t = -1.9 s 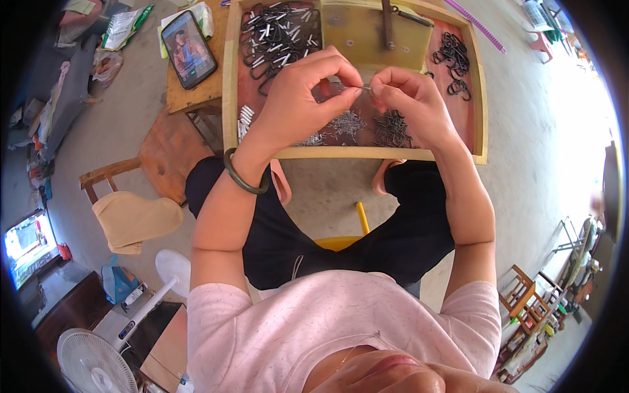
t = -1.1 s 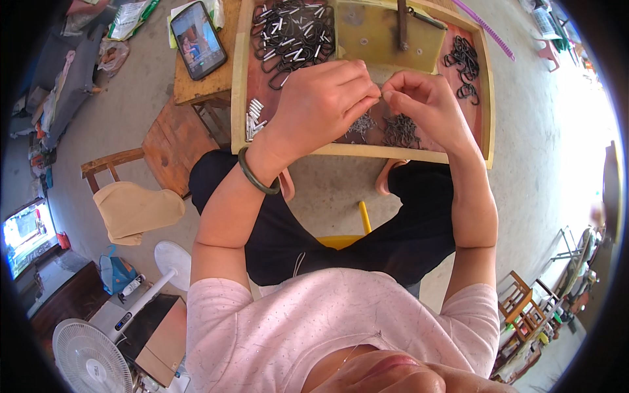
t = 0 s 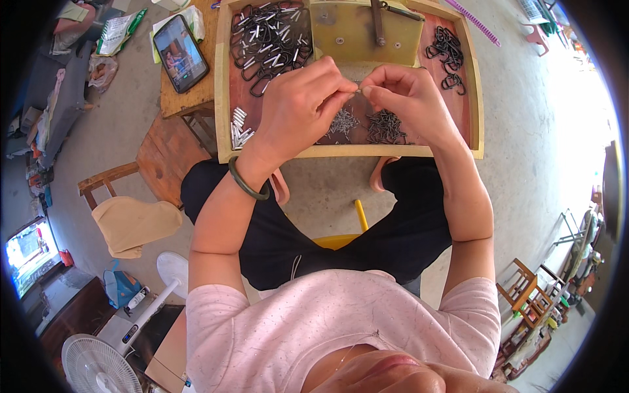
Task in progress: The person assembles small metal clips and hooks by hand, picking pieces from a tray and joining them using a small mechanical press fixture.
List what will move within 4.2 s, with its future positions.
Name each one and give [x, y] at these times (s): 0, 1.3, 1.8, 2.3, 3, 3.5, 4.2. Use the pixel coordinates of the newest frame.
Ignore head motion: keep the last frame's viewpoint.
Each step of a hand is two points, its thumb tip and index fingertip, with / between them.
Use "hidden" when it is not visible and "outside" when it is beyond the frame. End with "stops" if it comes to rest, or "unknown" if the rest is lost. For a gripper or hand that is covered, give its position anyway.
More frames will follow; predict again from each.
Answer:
black carabiner hook: hidden [391, 92] [391, 92] [391, 92] [391, 92] [403, 84] [334, 28]
silver gate tube: [359, 89] [355, 78] outside [322, 6] stops
left hand: [344, 90]/[347, 85] [346, 84]/[346, 78] [303, 38]/[283, 12] [271, 21]/[268, 12] [284, 20]/[282, 13] [317, 27]/[312, 22] [342, 42]/[340, 41]
right hand: [364, 90]/[360, 91] [363, 82]/[360, 66] [351, 8]/[348, 5] outside [398, 77]/[407, 75] [413, 83]/[415, 82] [356, 32]/[355, 20]

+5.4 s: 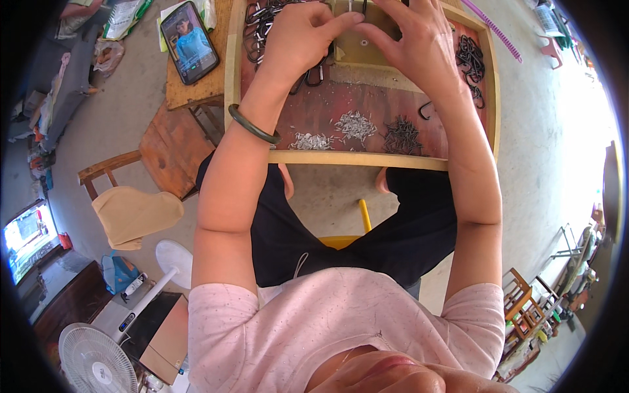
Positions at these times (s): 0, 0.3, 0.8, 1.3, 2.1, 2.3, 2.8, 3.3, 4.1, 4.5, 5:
black carabiner hook: [364, 7] [362, 13] [359, 24] [359, 23] [353, 21] [355, 18] [355, 13] [357, 14] [352, 18] [359, 16] [357, 17]
left hand: [352, 21]/[326, 38] [356, 23]/[324, 46] [351, 15]/outside [350, 17]/outside [350, 14]/outside [350, 12]/outside [350, 14]/outside [346, 15]/outside [344, 10]/outside [346, 14]/outside [345, 17]/outside
right hand: [370, 20]/outside outside [368, 6]/outside [368, 5]/outside [327, 122]/[318, 116] [312, 129]/[305, 122] [321, 135]/[308, 125] [378, 10]/outside outside outside [364, 1]/outside

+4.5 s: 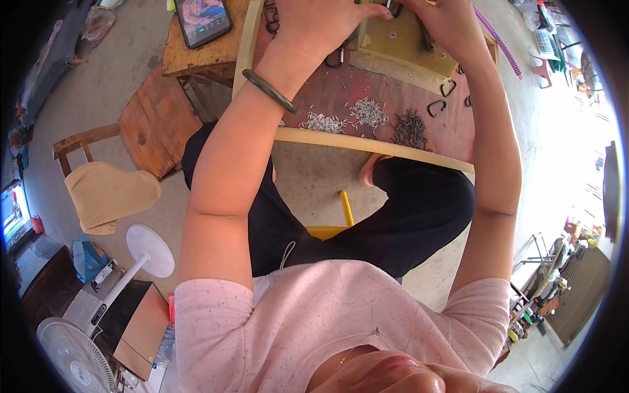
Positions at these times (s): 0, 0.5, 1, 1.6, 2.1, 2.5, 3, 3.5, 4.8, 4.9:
left hand: [379, 4]/outside [377, 6]/outside [386, 10]/outside outside [85, 40]/[96, 35] [92, 38]/[103, 32] outside outside outside/[322, 11] outside/[323, 12]
right hand: outside outside outside [374, 2]/outside [236, 255]/[229, 228] [253, 262]/[259, 248] [283, 114]/[273, 106] [282, 112]/[278, 105] [314, 104]/[310, 97] [314, 104]/[310, 96]

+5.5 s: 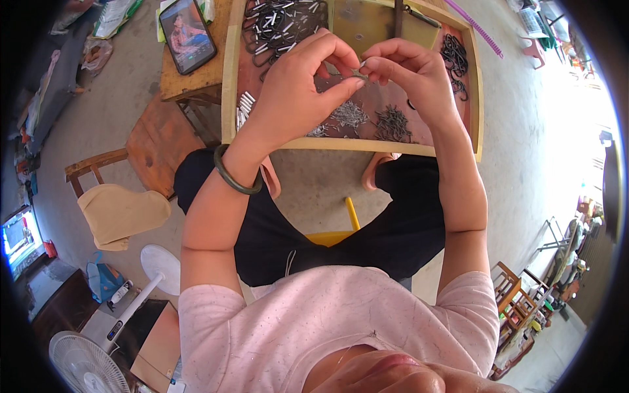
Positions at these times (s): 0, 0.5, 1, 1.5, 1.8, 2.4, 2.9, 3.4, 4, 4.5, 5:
silver gate tube: [360, 73] [359, 58] [364, 72] [372, 71] [365, 74] [354, 80] [345, 85] [344, 84] [348, 66] [365, 66] [367, 71]
left hand: [356, 79]/[351, 66] [356, 64]/[357, 53] [359, 79]/[359, 70] [367, 77]/[367, 71] [354, 70]/[353, 69] [343, 63]/[342, 62] [354, 93]/[347, 81] [353, 91]/[346, 79] [354, 70]/[349, 59] [354, 70]/[353, 65] [357, 75]/[357, 69]
right hand: [368, 60]/[361, 55] [385, 113]/[385, 111] [385, 100]/[379, 94] [379, 69]/[374, 64] [373, 73]/[369, 66] [369, 112]/[371, 108] [373, 87]/[377, 81] [370, 88]/[375, 82] [374, 66]/[365, 65] [373, 66]/[368, 68] [369, 70]/[360, 71]

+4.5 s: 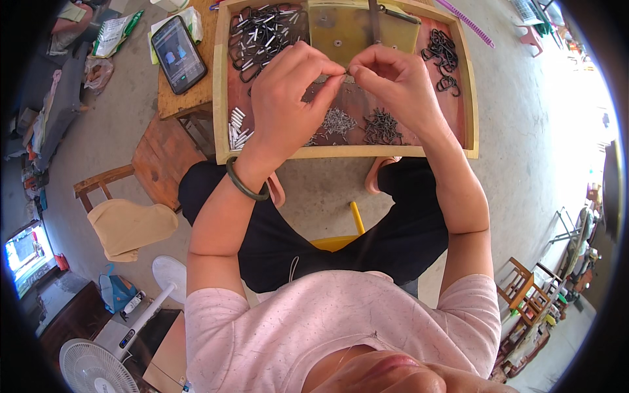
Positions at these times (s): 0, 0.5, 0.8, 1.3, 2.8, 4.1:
black carabiner hook: hidden hidden hidden hidden [387, 100] [393, 78]
silver gate tube: [347, 72] [348, 77] [352, 69] [341, 62] [321, 14] [320, 13]
left hand: [336, 77]/[334, 72] [339, 81]/[337, 76] [339, 77]/[338, 70] [328, 71]/[332, 62] [287, 12]/[285, 20] [334, 44]/[328, 48]
right hand: [355, 71]/[352, 73] [350, 75]/[342, 77] [356, 70]/[352, 74] [352, 64]/[347, 53] [335, 1]/[336, 4] [400, 89]/[402, 78]

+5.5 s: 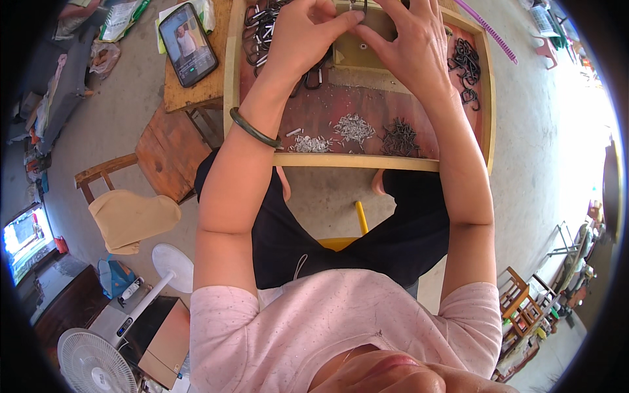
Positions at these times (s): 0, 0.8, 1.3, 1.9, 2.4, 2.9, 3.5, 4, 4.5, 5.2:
black carabiner hook: [365, 8] [364, 14] [362, 19] [359, 27] [359, 28] [360, 26] [347, 25] stops
left hand: [356, 14]/[330, 19] [352, 21]/[318, 43] [349, 26]/[317, 34] [355, 21]/outside [351, 21]/outside stops
right hand: [365, 26]/outside [369, 28]/outside [366, 8]/outside [368, 10]/outside [367, 8]/outside [368, 3]/outside [329, 130]/[329, 126] [314, 133]/[311, 127] [315, 140]/[306, 131] [375, 7]/outside

